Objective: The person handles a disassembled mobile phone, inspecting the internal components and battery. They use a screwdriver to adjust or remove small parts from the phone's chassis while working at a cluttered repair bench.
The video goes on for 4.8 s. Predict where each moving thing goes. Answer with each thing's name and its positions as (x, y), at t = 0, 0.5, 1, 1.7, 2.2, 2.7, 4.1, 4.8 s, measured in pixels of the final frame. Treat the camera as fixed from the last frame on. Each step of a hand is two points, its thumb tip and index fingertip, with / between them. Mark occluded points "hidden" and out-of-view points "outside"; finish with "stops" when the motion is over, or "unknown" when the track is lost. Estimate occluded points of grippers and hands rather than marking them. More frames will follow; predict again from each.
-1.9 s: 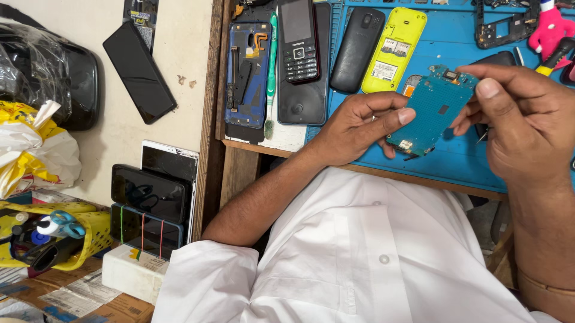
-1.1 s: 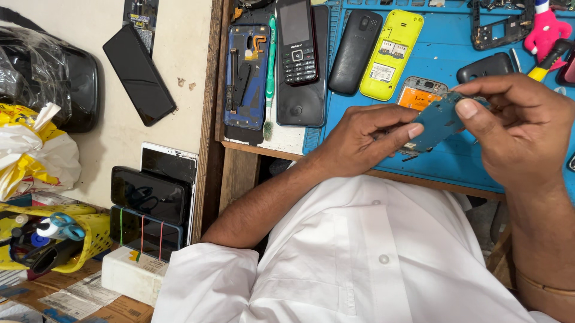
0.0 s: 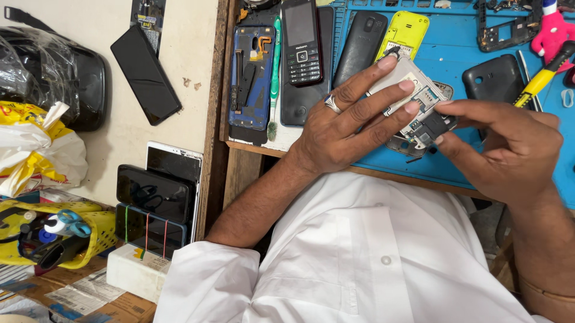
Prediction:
phone circuit board, teal with a metal-shielded side: (414, 98) (417, 91) (404, 113) (400, 104) (376, 84) (385, 90) (419, 80) (421, 88)
yellow and black screwdriver: (538, 83) (538, 83) (538, 83) (495, 77) (498, 78) (537, 57) stops
left hand: (400, 117)/(418, 109) (410, 135)/(419, 100) (406, 145)/(406, 90) (404, 137)/(393, 86) (343, 71)/(399, 88) (354, 75)/(410, 92) (388, 97)/(404, 73) (393, 98)/(411, 75)
right hand: (441, 132)/(452, 102) (452, 120)/(460, 88) (447, 118)/(450, 86) (472, 102)/(476, 70) (442, 131)/(457, 116) (487, 94)/(504, 85) (444, 112)/(446, 83) (444, 116)/(442, 105)

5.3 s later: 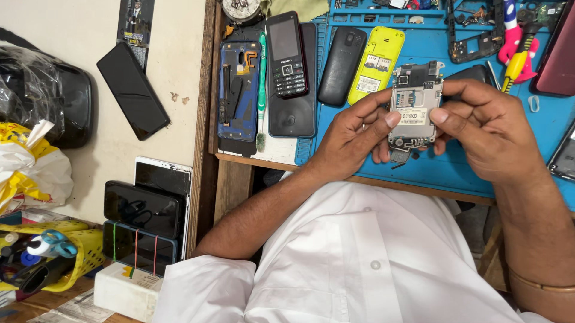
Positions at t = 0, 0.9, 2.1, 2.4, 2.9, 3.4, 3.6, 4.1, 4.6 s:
phone circuit board, teal with a metal-shielded side: (416, 105) (409, 97) stops
left hand: (391, 119)/(401, 91) (383, 115)/(390, 84) (386, 112)/(392, 81) (382, 113)/(390, 81) (384, 113)/(392, 81) stops
right hand: (437, 114)/(426, 96) (432, 107)/(442, 93) (436, 109)/(446, 96) (434, 113)/(442, 98) (434, 109)/(443, 96) (430, 107)/(440, 96) (430, 106)/(439, 97) (430, 105)/(444, 92) (432, 106)/(446, 80)

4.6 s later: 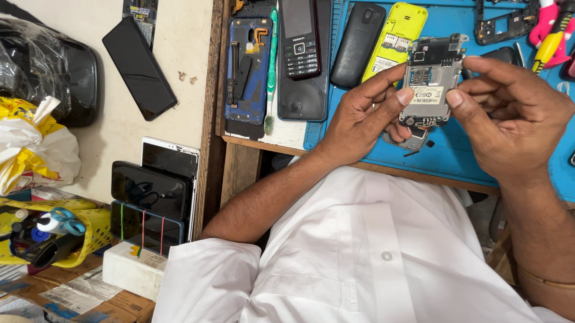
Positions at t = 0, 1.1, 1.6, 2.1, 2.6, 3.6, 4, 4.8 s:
phone circuit board, teal with a metal-shielded side: (431, 81) (430, 79) (433, 76) (453, 64) (441, 53) (440, 58) (447, 60) (463, 66)
left hand: (404, 97)/(414, 65) (407, 105)/(415, 68) (398, 94)/(416, 65) (410, 110)/(419, 72) (402, 99)/(409, 63) (404, 102)/(409, 64) stops
right hand: (454, 91)/(472, 63) (450, 91)/(464, 61) (453, 91)/(473, 57) (468, 90)/(504, 44) (462, 92)/(471, 55) (455, 95)/(466, 56) (457, 94)/(473, 67) (463, 90)/(468, 78)

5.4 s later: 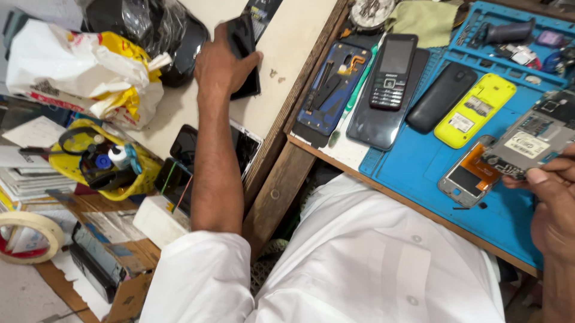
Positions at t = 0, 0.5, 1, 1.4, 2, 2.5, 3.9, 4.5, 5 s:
phone circuit board, teal with a metal-shielded side: (536, 135) (541, 136) (544, 140) (562, 144) outside outside (552, 126) stops
black smartphone with clock lock screen: (243, 56) (273, 60) (275, 59) (280, 64) stops
left hand: (260, 58)/(220, 22) (282, 75)/(257, 19) (287, 70)/(258, 27) (310, 43)/(281, 23) (519, 156)/(536, 120) (516, 159)/(528, 113) (519, 174)/(524, 92) stops
right hand: (534, 173)/(540, 161) (542, 171)/(534, 175) (554, 181)/(538, 181) outside/(560, 174) outside outside (541, 173)/outside (540, 173)/outside (538, 173)/outside

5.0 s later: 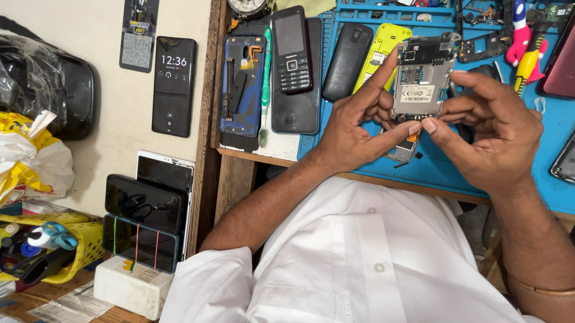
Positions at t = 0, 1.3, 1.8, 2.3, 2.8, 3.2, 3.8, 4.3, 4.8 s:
left hand: (413, 128)/(391, 53) (413, 131)/(395, 59) (413, 131)/(394, 60) (414, 130)/(393, 58) (413, 132)/(390, 59) (412, 132)/(394, 63) (412, 134)/(390, 66) stops
right hand: (430, 122)/(457, 76) (430, 122)/(467, 63) (429, 121)/(465, 67) (431, 119)/(466, 57) (431, 121)/(457, 64) (430, 122)/(462, 59) stops

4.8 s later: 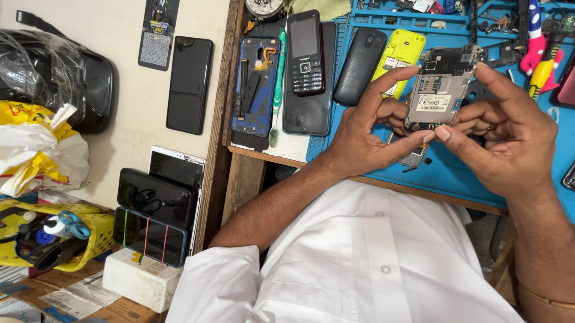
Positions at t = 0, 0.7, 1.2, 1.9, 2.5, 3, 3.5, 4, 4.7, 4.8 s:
phone circuit board, teal with a metal-shielded side: (442, 87) (443, 88) (442, 87) (440, 88) (440, 86) (443, 86) (439, 83) (438, 84) (451, 76) (451, 77)
left hand: (424, 139)/(407, 73) (424, 139)/(409, 74) (426, 139)/(408, 73) (424, 137)/(411, 67) (424, 135)/(410, 66) (426, 137)/(410, 72) (424, 134)/(409, 63) (424, 135)/(409, 64) (423, 129)/(411, 67) (422, 128)/(412, 68)
right hand: (445, 128)/(479, 70) (445, 129)/(478, 70) (444, 128)/(481, 65) (442, 132)/(482, 74) (442, 131)/(481, 73) (444, 129)/(481, 71) (445, 126)/(476, 85) (445, 125)/(471, 88) (455, 121)/(489, 69) (453, 120)/(479, 71)

